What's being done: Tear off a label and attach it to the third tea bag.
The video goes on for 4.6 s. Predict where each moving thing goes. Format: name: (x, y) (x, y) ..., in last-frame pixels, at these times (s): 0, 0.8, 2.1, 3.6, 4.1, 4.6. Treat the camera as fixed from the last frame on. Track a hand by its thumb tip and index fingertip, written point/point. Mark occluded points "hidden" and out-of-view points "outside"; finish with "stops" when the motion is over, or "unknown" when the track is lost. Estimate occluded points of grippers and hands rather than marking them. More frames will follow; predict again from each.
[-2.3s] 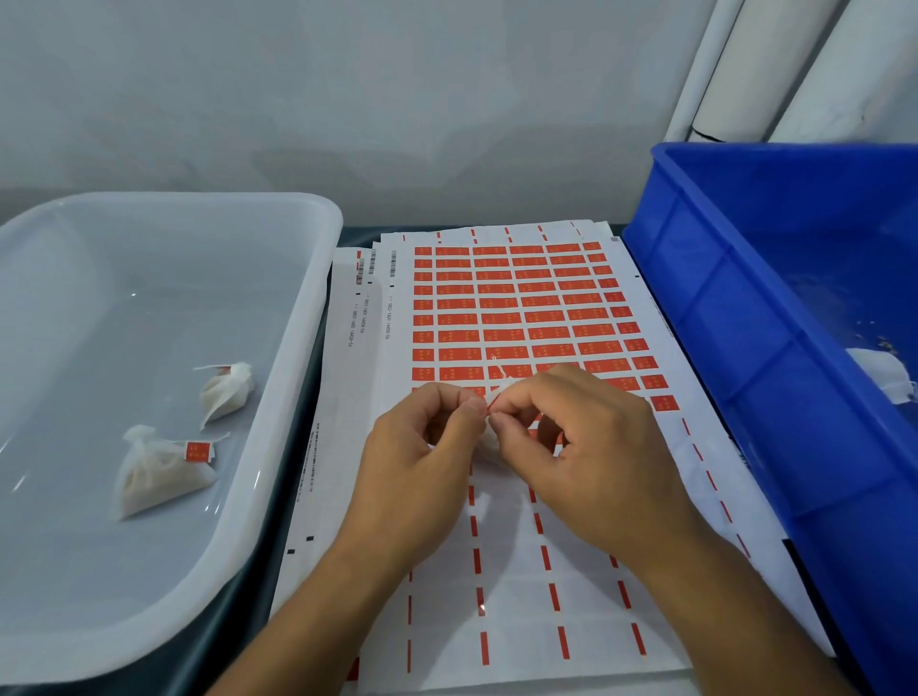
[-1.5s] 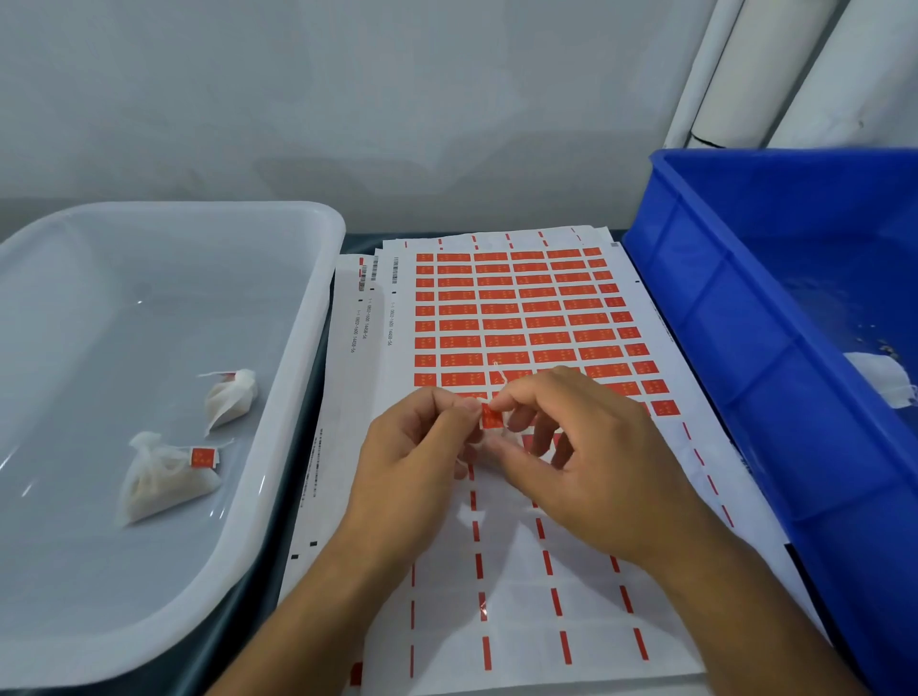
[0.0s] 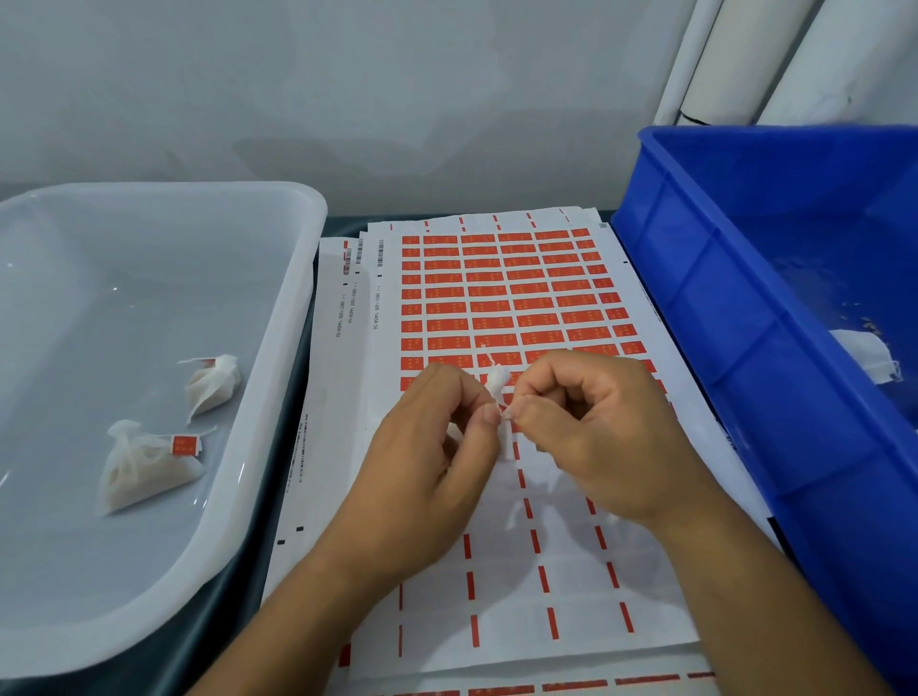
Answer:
white tea bag with string: (501, 419) (499, 422) (513, 395) (508, 419) (513, 396) (487, 415)
red sticker label: (503, 410) hidden (515, 420) hidden hidden (287, 455)
left hand: (493, 409)/(494, 426) (488, 392)/(496, 416) (503, 421)/(509, 438) (437, 363)/(447, 376) unknown
right hand: (512, 398)/(516, 422) (502, 390)/(503, 412) (519, 397)/(520, 435) (484, 376)/(482, 376) unknown

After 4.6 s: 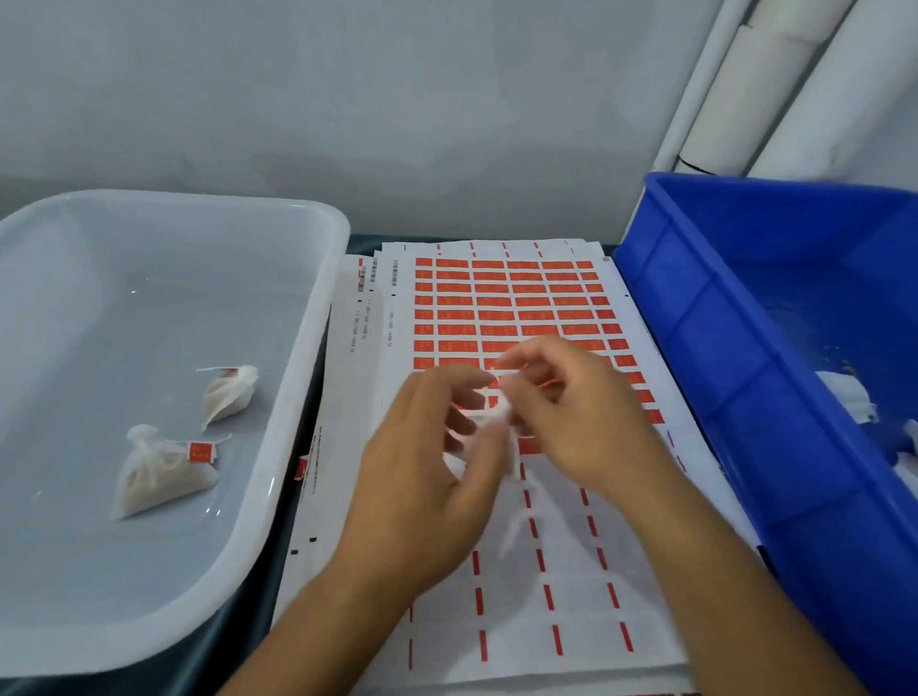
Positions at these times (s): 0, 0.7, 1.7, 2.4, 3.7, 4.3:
white tea bag with string: (488, 435) (517, 413) (623, 393) (623, 393) (623, 393) (639, 374)
red sticker label: hidden (501, 449) (504, 440) (507, 438) (624, 345) (723, 330)
left hand: (511, 422)/(496, 378) (436, 423)/(392, 373) (483, 427)/(454, 385) (506, 439)/(466, 377) (556, 428)/(540, 355) (638, 378)/(634, 344)
right hand: (494, 371)/(492, 360) (523, 392)/(545, 399) (486, 453)/(484, 424) (501, 447)/(502, 453) (664, 344)/(641, 349) (736, 340)/(760, 333)

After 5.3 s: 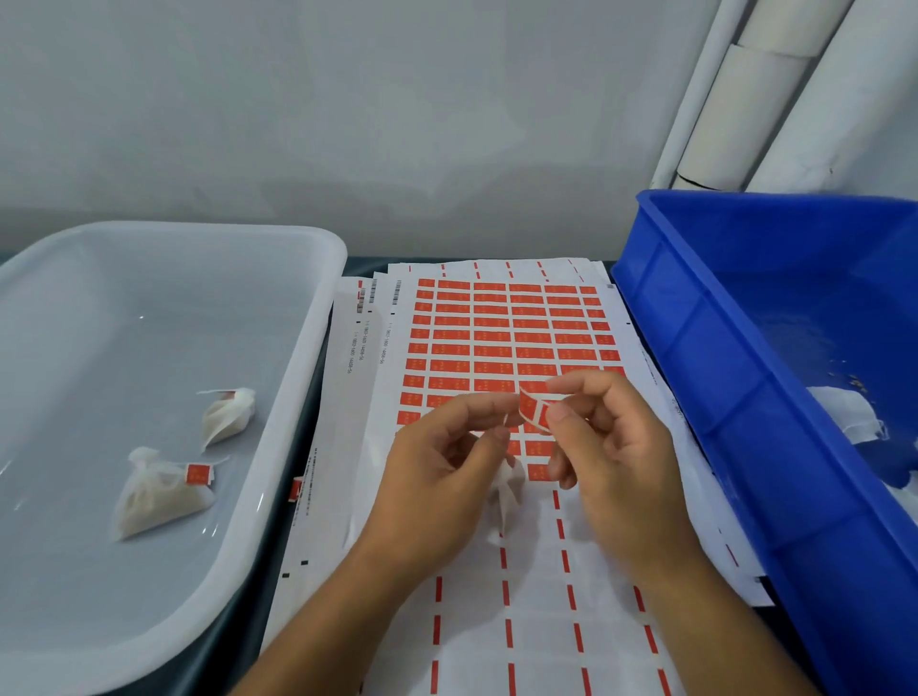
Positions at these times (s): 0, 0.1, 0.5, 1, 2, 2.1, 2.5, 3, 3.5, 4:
white tea bag with string: (505, 495) (505, 499) (510, 504) (509, 503) (490, 459) (484, 458) (474, 456) (484, 455) (461, 420) hidden
red sticker label: (535, 410) (521, 423) (514, 429) (507, 431) (525, 409) (525, 410) (522, 415) (525, 420) (503, 428) hidden
left hand: (503, 423)/(525, 405) (509, 429)/(530, 405) (524, 433)/(534, 402) (515, 433)/(515, 382) (547, 433)/(522, 416) (539, 430)/(516, 413) (517, 421)/(520, 414) (531, 435)/(526, 418) (497, 412)/(476, 367) unknown
right hand: (551, 412)/(552, 393) (539, 423)/(550, 405) (529, 421)/(551, 421) (524, 427)/(525, 416) (558, 414)/(561, 390) (555, 416)/(558, 392) (545, 413)/(554, 378) (543, 409)/(534, 398) (594, 379)/(571, 375) (579, 384)/(559, 387)

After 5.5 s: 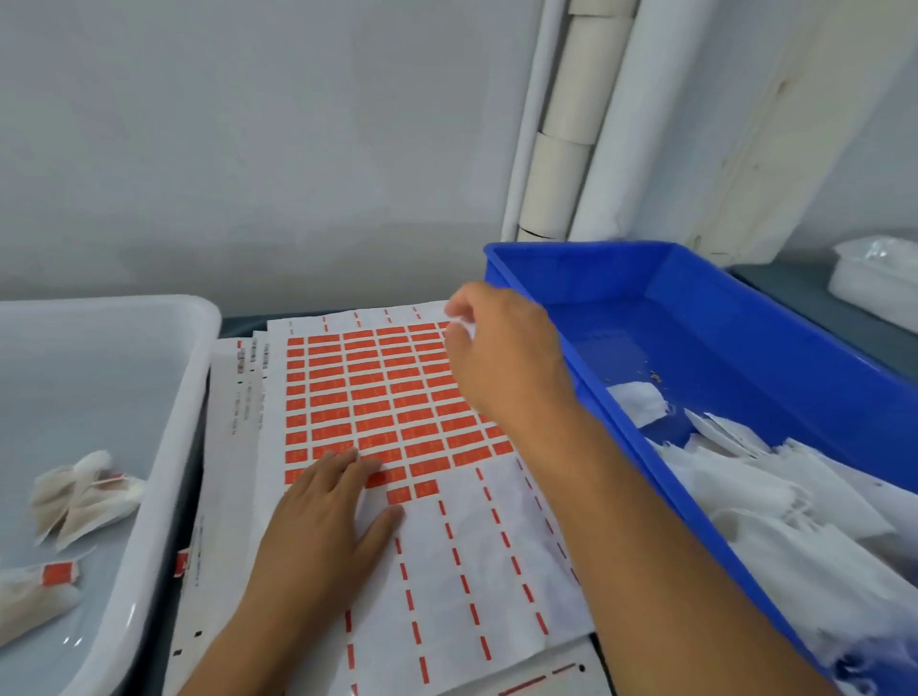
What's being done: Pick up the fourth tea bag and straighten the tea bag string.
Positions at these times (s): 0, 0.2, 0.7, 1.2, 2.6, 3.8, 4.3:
white tea bag with string: (638, 403) (638, 403) (638, 404) (633, 401) (328, 463) (352, 477) (374, 477)
left hand: (411, 506)/(373, 455) (409, 504)/(371, 455) (405, 506)/(374, 462) (402, 504)/(374, 461) (354, 452)/(328, 424) (380, 493)/(368, 464) (388, 495)/(382, 478)
right hand: (450, 310)/(450, 305) (548, 296)/(543, 287) (670, 397)/(676, 407) (660, 401)/(673, 414) (347, 426)/(339, 408) (412, 397)/(398, 420) (418, 394)/(400, 409)

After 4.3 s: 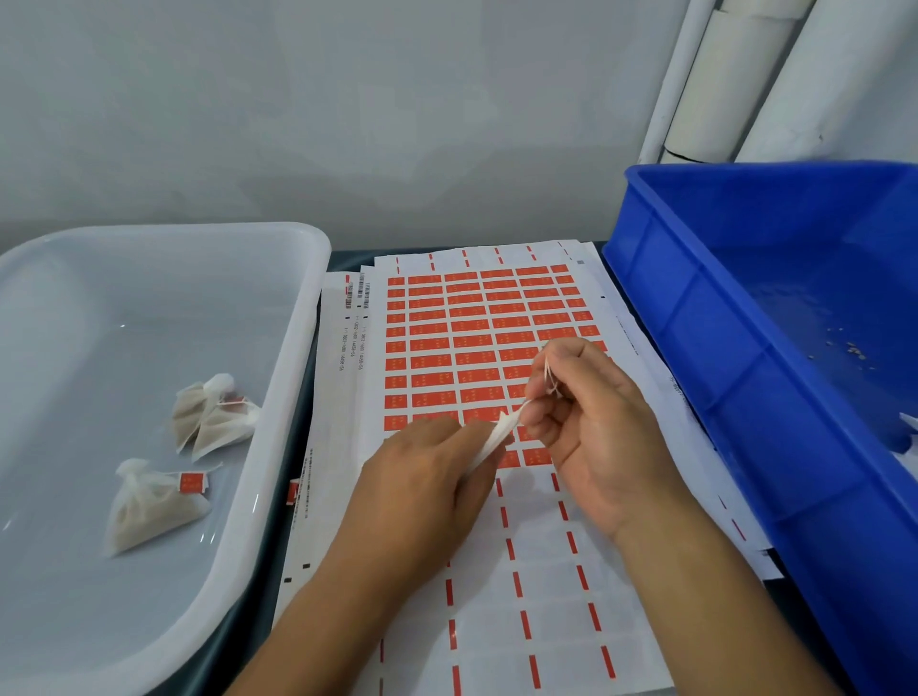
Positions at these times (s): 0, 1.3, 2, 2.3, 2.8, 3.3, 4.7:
white tea bag with string: (491, 441) (412, 390) (474, 456) (481, 465) (458, 472) (440, 465) (486, 445)
left hand: (503, 462)/(493, 440) (419, 398)/(458, 385) (502, 455)/(491, 468) (485, 450)/(530, 488) (435, 412)/(466, 467) (412, 395)/(458, 424) (468, 413)/(474, 419)
right hand: (547, 347)/(525, 364) (460, 415)/(454, 424) (464, 411)/(460, 384) (468, 412)/(450, 369) (455, 437)/(465, 399) (441, 465)/(426, 419) (491, 405)/(462, 403)

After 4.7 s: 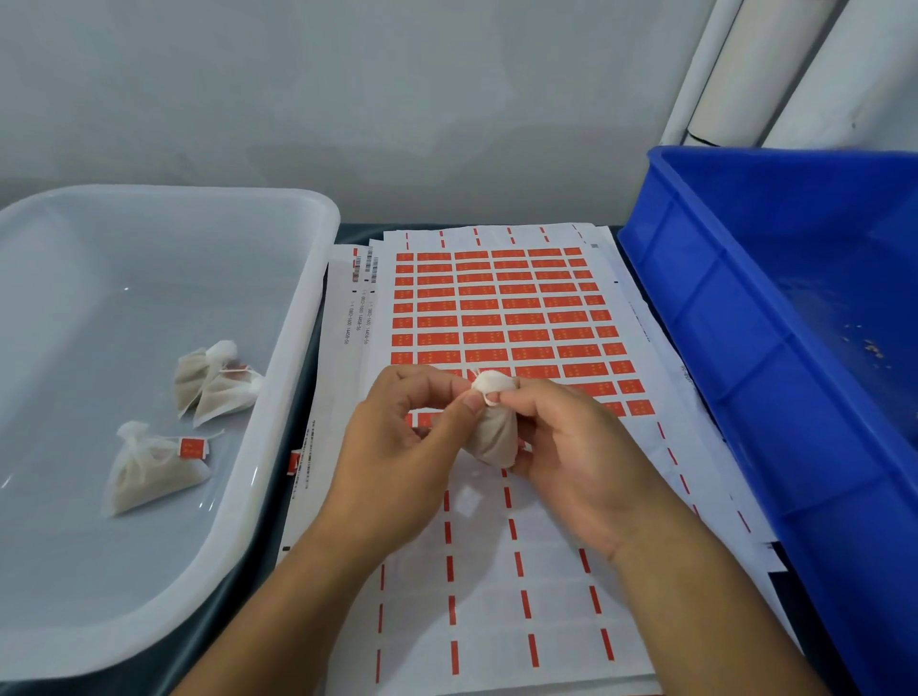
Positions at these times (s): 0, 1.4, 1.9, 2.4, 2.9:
white tea bag with string: (492, 423) (483, 409) (473, 422) (437, 434) (436, 436)
left hand: (476, 389)/(482, 396) (448, 375)/(472, 384) (388, 345)/(418, 360) (402, 342)/(412, 355) (411, 352)/(378, 328)
right hand: (499, 384)/(469, 379) (480, 379)/(469, 369) (435, 428)/(466, 400) (524, 376)/(535, 352) (613, 376)/(635, 356)

